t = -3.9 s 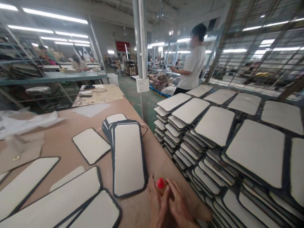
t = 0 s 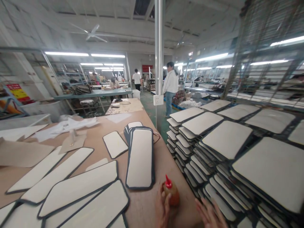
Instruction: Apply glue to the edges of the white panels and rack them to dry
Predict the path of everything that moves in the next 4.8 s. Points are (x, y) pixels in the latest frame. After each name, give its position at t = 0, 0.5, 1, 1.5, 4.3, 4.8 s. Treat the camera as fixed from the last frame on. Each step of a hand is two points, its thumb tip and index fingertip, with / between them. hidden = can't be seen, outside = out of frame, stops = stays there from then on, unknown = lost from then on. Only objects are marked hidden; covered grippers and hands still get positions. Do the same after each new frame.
left hand: (170, 195)/(167, 184) (167, 195)/(166, 184) (166, 195)/(164, 181) (169, 201)/(166, 184) unknown

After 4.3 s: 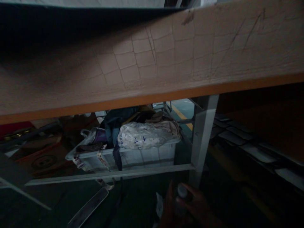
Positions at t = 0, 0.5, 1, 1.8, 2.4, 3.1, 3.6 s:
clear plastic bottle: (180, 206) (180, 212) outside outside (164, 218) (163, 214) (164, 212)
small white bottle cap: (182, 191) (185, 196) (193, 217) (181, 174) (177, 166) (183, 182) (186, 194)
right hand: (177, 197)/(176, 185) (183, 205)/(185, 199) (193, 224)/(192, 217) (179, 168)/(178, 163) (176, 167)/(176, 161) (184, 179)/(184, 178) (186, 187)/(184, 172)

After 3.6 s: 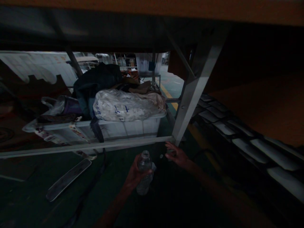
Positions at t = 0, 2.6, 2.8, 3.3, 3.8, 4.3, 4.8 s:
clear plastic bottle: (144, 173) (172, 192) (170, 183) (158, 189) (161, 193) (160, 194) (158, 201)
beige cloth rag: hidden hidden (187, 165) (204, 200) (188, 194) (177, 182) (193, 188)
left hand: (151, 169)/(145, 156) (185, 222)/(179, 170) (179, 204)/(174, 168) (167, 208)/(168, 168) (169, 215)/(173, 172) (163, 195)/(166, 162) (161, 220)/(172, 173)

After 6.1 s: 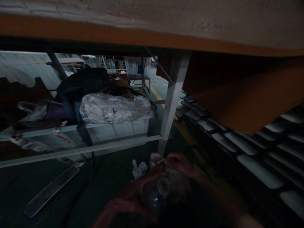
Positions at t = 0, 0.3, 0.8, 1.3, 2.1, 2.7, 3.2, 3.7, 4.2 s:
clear plastic bottle: (156, 197) (148, 193) (146, 197) (147, 193) (152, 189) (143, 187) (143, 188) (145, 186) (144, 189)
beige cloth rag: (170, 175) (178, 184) (169, 191) (169, 182) (171, 177) (174, 171) (169, 178) (160, 165) (166, 179)
left hand: outside/(166, 174) (149, 215)/(158, 165) (139, 221)/(156, 176) (147, 212)/(157, 171) (154, 216)/(162, 166) (143, 207)/(152, 162) (146, 203)/(155, 164) (145, 198)/(152, 168) (141, 209)/(151, 169)
right hand: (164, 160)/(169, 165) (169, 163)/(174, 170) (169, 177)/(159, 170) (163, 166)/(160, 161) (163, 161)/(163, 164) (168, 155)/(166, 156) (170, 154)/(166, 153) (158, 173)/(154, 151) (163, 172)/(153, 159)

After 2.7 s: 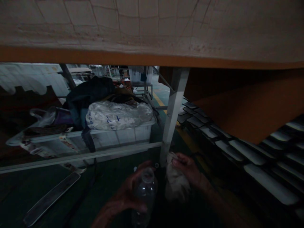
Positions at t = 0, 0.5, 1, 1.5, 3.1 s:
clear plastic bottle: (144, 196) (145, 198) (146, 195) (146, 199) (131, 187)
beige cloth rag: (177, 180) (171, 188) (162, 173) (168, 188) (162, 179)
left hand: (144, 218)/(154, 170) (148, 213)/(157, 172) (146, 208)/(154, 176) (143, 220)/(154, 177) (146, 196)/(150, 166)
right hand: (171, 163)/(168, 163) (172, 162)/(169, 160) (160, 181)/(156, 158) (165, 180)/(155, 166) (166, 184)/(156, 180)

